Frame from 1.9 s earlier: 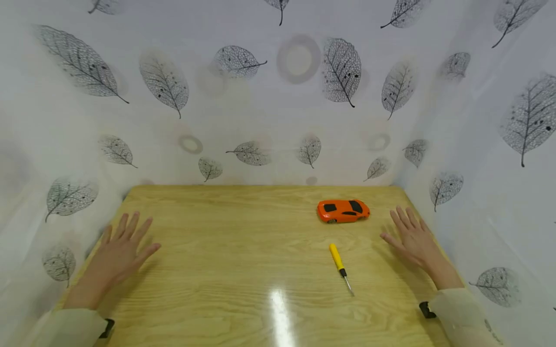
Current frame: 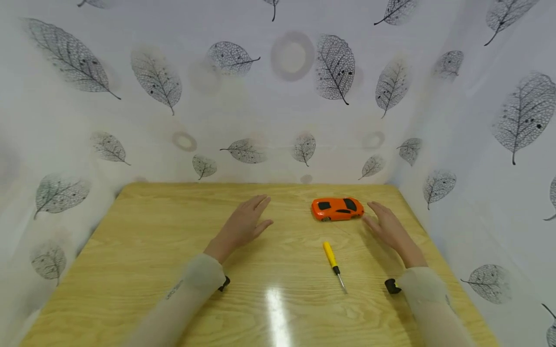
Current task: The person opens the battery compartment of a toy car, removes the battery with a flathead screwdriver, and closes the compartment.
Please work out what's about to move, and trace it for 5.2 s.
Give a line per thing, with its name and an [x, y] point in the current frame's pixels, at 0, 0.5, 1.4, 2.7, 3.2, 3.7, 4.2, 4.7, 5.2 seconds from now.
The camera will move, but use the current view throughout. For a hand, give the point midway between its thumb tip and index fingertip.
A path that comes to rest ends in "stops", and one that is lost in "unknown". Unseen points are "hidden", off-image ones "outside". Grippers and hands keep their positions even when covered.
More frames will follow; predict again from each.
orange toy car: [337, 208] [337, 208] [336, 209] [324, 209] [315, 208] [308, 208] [297, 207] [289, 207] [282, 208]
left hand: [270, 210] [294, 206] [317, 210] [306, 212] [297, 208] [289, 210] [277, 207] [270, 207] [262, 208]
right hand: [366, 210] [363, 208] [359, 205] [344, 208] [334, 208] [329, 208] [315, 207] [306, 210] [300, 212]

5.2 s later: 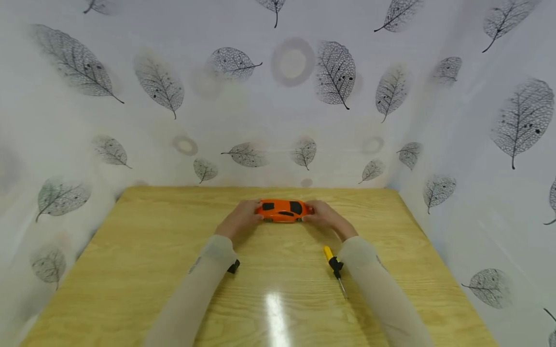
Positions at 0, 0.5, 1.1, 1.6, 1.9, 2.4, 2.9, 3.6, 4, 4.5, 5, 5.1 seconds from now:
orange toy car: [282, 211] [270, 211] [264, 211] [264, 211] [264, 213] [263, 219] [262, 228] [261, 239] [261, 247] [261, 254] [261, 260] [261, 260]
left hand: [263, 211] [250, 211] [245, 211] [244, 210] [244, 211] [243, 217] [239, 228] [238, 240] [238, 250] [237, 258] [236, 262] [236, 263]
right hand: [301, 215] [290, 216] [284, 217] [284, 215] [284, 217] [285, 223] [283, 234] [285, 247] [286, 257] [287, 264] [286, 270] [286, 270]

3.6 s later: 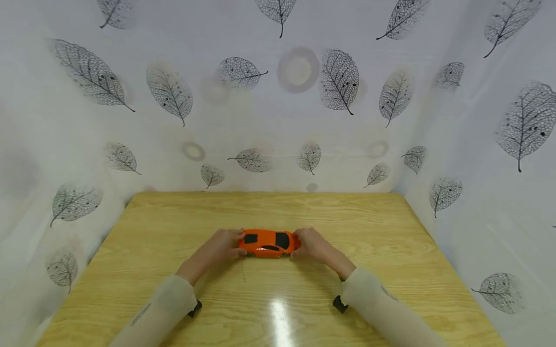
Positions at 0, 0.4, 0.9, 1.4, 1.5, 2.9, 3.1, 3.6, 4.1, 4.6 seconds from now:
orange toy car: [268, 243] [268, 251] [268, 258] [268, 264] [268, 264] [267, 269] [267, 269] [267, 269] [268, 265] [268, 260]
left hand: [245, 244] [244, 253] [244, 261] [243, 266] [243, 266] [240, 273] [241, 273] [240, 272] [241, 264] [242, 260]
right hand: [291, 251] [292, 261] [293, 268] [293, 273] [293, 274] [293, 275] [293, 274] [292, 272] [292, 267] [292, 261]

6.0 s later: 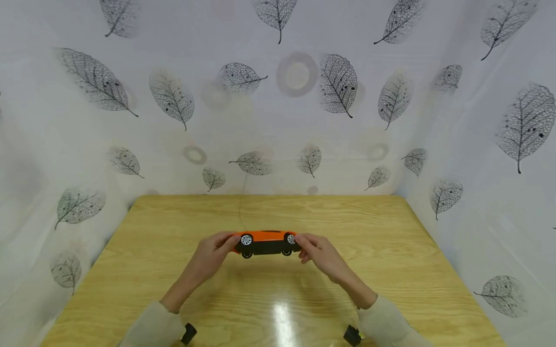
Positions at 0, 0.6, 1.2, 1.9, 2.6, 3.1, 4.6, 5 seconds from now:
left hand: [240, 237] [239, 232] [238, 229] [240, 224] [241, 228] [245, 240] [250, 244] [250, 242]
right hand: [294, 241] [294, 236] [296, 237] [295, 229] [290, 237] [291, 240] [289, 245] [292, 238]

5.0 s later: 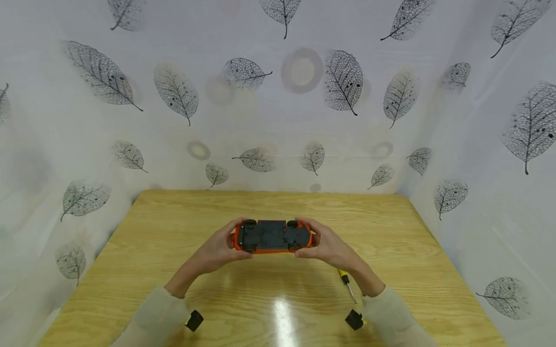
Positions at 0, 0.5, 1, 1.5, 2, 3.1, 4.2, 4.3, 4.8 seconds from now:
right hand: [294, 235] [300, 227] [289, 235] [288, 243] [287, 247] [283, 233] [277, 235] stops

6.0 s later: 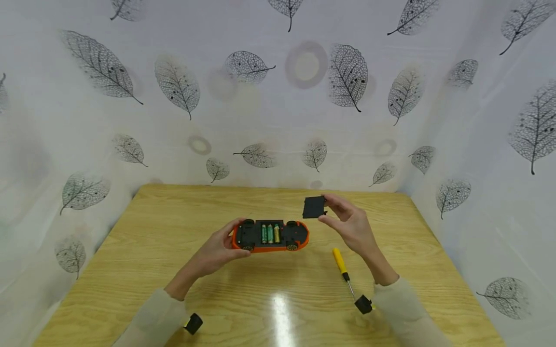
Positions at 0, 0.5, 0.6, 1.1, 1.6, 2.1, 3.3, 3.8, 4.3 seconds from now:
black battery cover: [314, 207] [335, 205] [339, 206] [354, 206] [365, 208] [366, 212] [359, 224] [359, 227] [357, 229]
right hand: [322, 208] [343, 206] [347, 206] [362, 207] [372, 208] [373, 213] [365, 222] [364, 225] [363, 231]

